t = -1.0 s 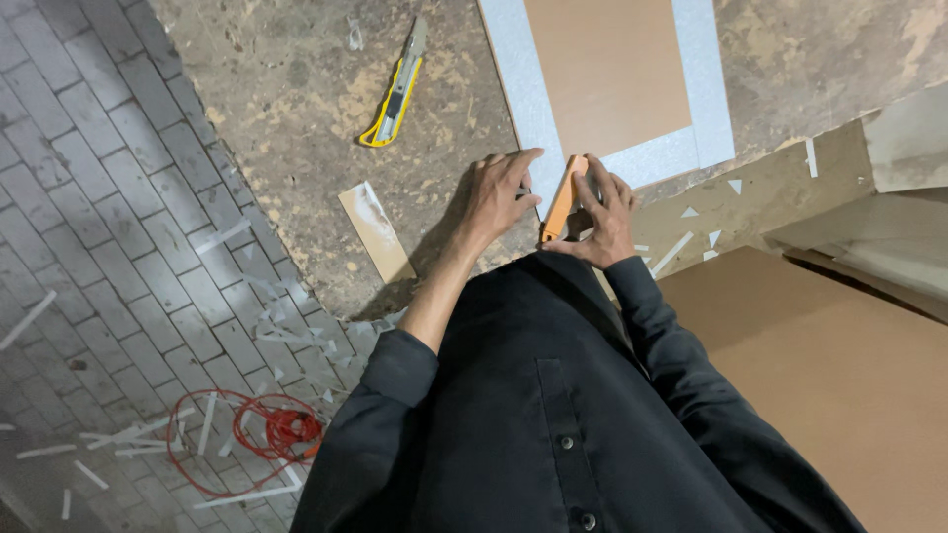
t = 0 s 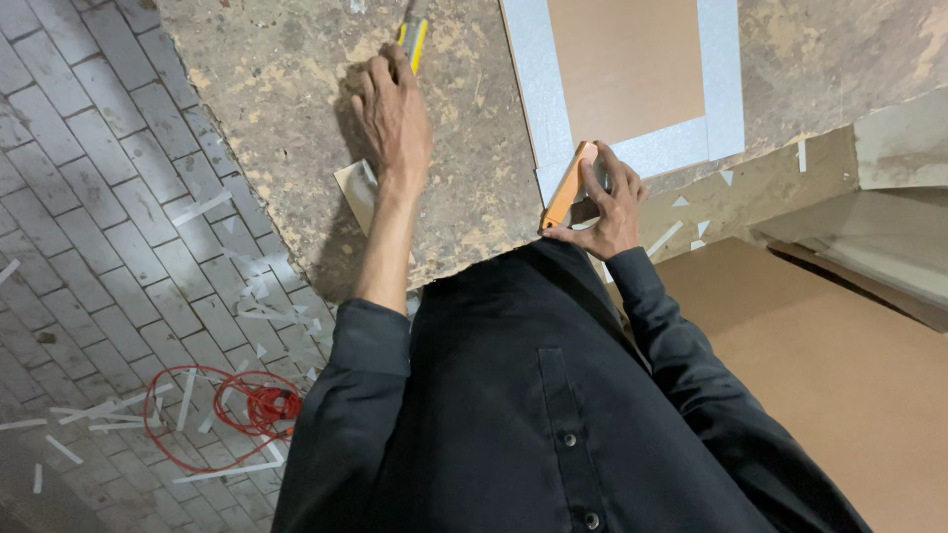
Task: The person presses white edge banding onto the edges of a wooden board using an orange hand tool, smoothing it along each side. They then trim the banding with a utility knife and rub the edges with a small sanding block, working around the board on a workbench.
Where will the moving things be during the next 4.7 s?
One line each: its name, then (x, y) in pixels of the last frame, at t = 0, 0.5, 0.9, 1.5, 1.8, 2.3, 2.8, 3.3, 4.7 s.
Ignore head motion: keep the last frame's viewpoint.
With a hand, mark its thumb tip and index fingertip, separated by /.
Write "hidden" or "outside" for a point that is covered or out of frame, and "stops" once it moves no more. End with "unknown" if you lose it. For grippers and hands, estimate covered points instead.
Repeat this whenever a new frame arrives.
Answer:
yellow utility knife: (410, 44) (557, 182) (560, 191) (526, 241) (470, 186) (442, 60) stops
flat orange hand tool: (567, 187) (570, 184) (572, 182) (563, 185) (562, 182) (450, 135) stops
triangular white banding offcut: hidden hidden hidden (558, 203) (554, 190) (476, 178) stops
left hand: (410, 82)/(392, 40) (547, 216)/(546, 179) (549, 226)/(549, 188) (514, 277)/(518, 239) (470, 211)/(451, 166) (471, 154)/(459, 122) (549, 205)/(543, 192) (555, 202)/(553, 180) (309, 281)/(307, 243)
right hand: (542, 237)/(580, 160) (546, 241)/(579, 164) (547, 236)/(575, 170) (540, 246)/(577, 170) (540, 238)/(572, 162) (495, 168)/(491, 106) (570, 203)/(573, 169) (575, 192)/(573, 179) (597, 160)/(603, 155)

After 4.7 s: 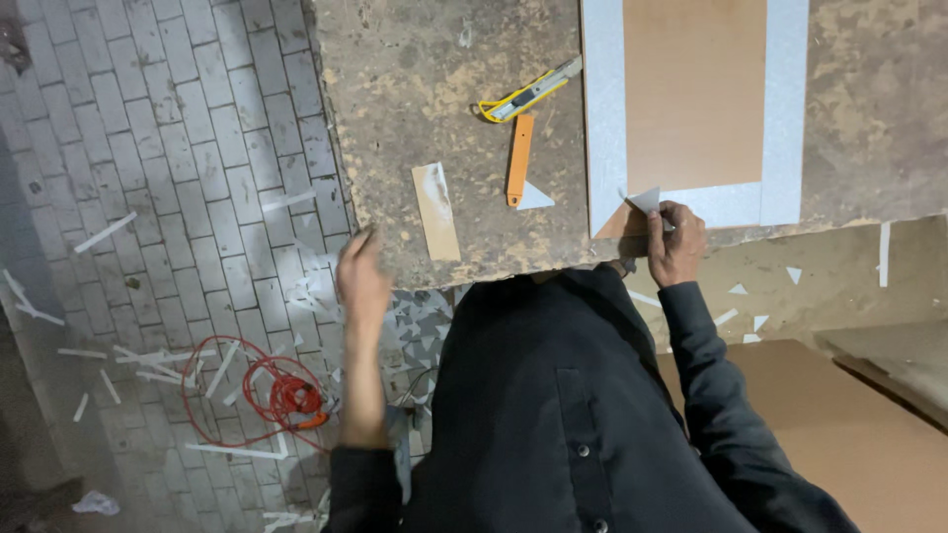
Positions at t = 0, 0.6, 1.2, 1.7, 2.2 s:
left hand: (368, 268)/(376, 234) (415, 200)/(439, 168) (573, 223)/(610, 223) (570, 224)/(612, 218) (584, 225)/(612, 207)

